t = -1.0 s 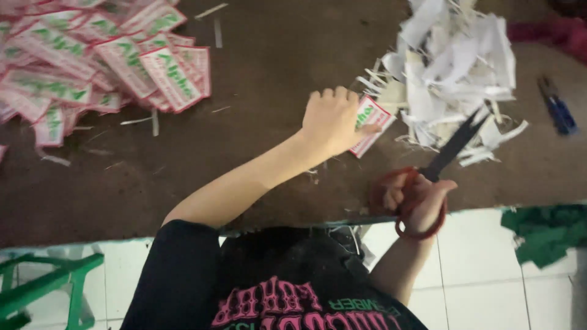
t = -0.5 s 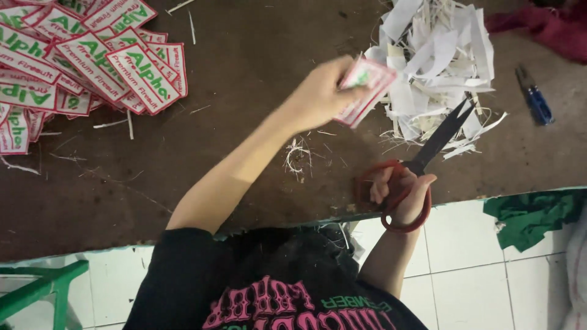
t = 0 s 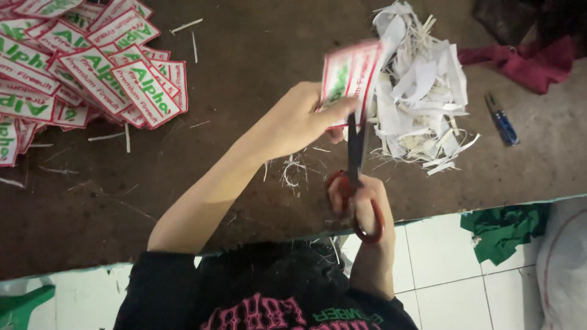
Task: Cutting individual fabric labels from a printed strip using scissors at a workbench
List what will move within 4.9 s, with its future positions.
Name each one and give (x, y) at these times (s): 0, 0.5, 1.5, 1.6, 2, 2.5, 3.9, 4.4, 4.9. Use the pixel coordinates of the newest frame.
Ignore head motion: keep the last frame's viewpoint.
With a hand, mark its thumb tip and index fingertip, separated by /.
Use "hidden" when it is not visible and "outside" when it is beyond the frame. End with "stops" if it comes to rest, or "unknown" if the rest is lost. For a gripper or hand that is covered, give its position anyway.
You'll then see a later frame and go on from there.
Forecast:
red-handled scissors: (355, 177) (355, 172) (361, 171) (361, 171) (359, 167) (358, 167) (364, 171) (371, 169) (375, 163)
red-bordered Alpha fabric label: (349, 84) (349, 82) (349, 89) (348, 88) (347, 87) (355, 100) (351, 128) (355, 138) (357, 146)
left hand: (352, 97)/(347, 112) (356, 113)/(349, 117) (359, 120)/(353, 118) (358, 121)/(353, 118) (358, 120)/(352, 116) (359, 125)/(355, 120) (372, 121)/(365, 118) (374, 131)/(371, 125) (381, 135)/(374, 126)
right hand: (373, 188)/(329, 196) (353, 199)/(333, 183) (372, 201)/(336, 189) (372, 200)/(337, 188) (369, 193)/(337, 185) (367, 194)/(337, 185) (368, 194)/(340, 186) (372, 187)/(345, 184) (369, 170)/(351, 189)

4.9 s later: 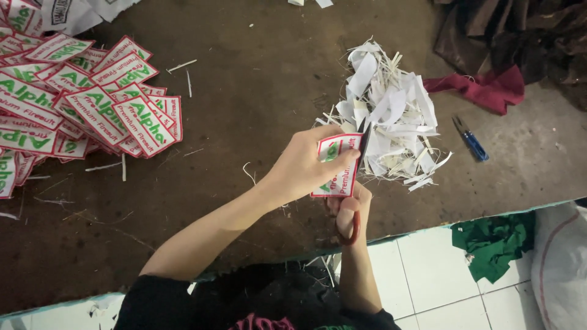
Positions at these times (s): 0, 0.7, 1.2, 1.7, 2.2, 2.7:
red-handled scissors: (356, 182) (361, 180) (378, 188) (389, 191) stops
left hand: (355, 154)/(350, 147) (358, 157)/(354, 153) (343, 154)/(354, 144) (340, 171)/(355, 171) (338, 170)/(351, 173) (341, 170)/(350, 176)
right hand: (350, 188)/(336, 207) (366, 189)/(341, 205) (360, 217)/(377, 189) (361, 227)/(402, 196) (362, 233)/(404, 194) (371, 230)/(400, 191)

